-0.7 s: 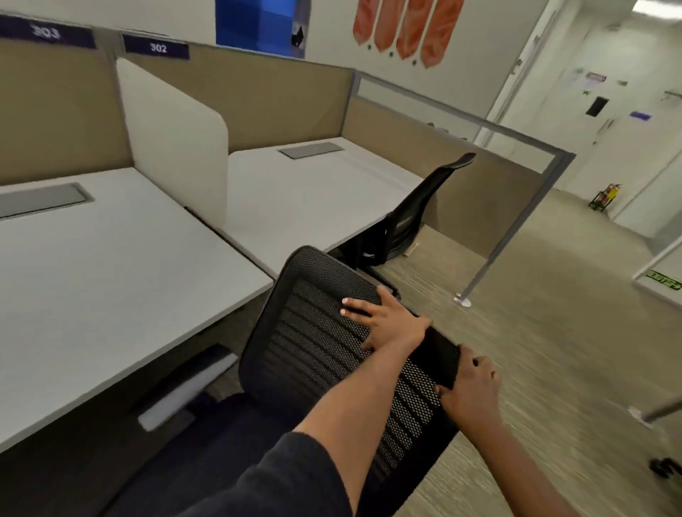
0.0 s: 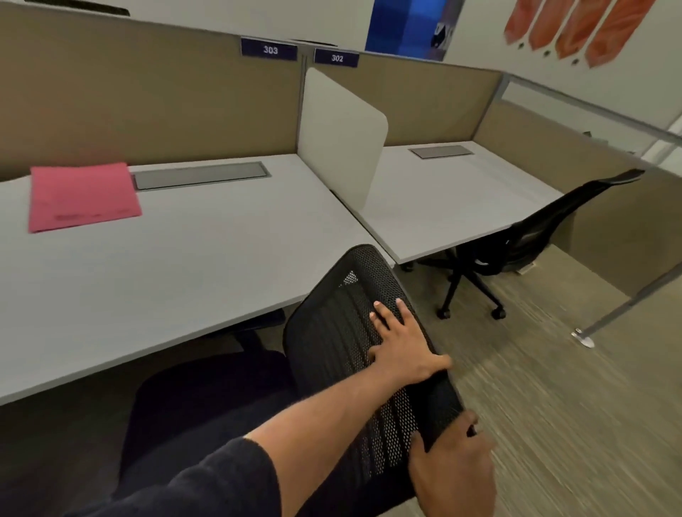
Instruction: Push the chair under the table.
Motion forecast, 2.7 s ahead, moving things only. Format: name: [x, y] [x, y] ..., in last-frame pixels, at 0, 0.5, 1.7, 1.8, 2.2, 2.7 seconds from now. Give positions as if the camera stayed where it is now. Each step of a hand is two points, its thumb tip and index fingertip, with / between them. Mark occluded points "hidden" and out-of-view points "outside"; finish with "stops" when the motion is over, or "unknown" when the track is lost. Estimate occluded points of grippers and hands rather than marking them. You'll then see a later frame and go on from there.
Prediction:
black mesh office chair: [314, 400] [219, 466] [102, 436] [100, 428] [128, 387] [138, 374]
left hand: [454, 362]/[399, 301] [327, 412]/[315, 327] [97, 427]/[131, 372] [91, 413]/[129, 355] [115, 383]/[142, 346] [152, 374]/[140, 325]
right hand: [409, 434]/[470, 421] outside/[280, 500] [184, 388]/[189, 366] [181, 376]/[186, 355] [195, 349]/[197, 333] [145, 342]/[168, 291]

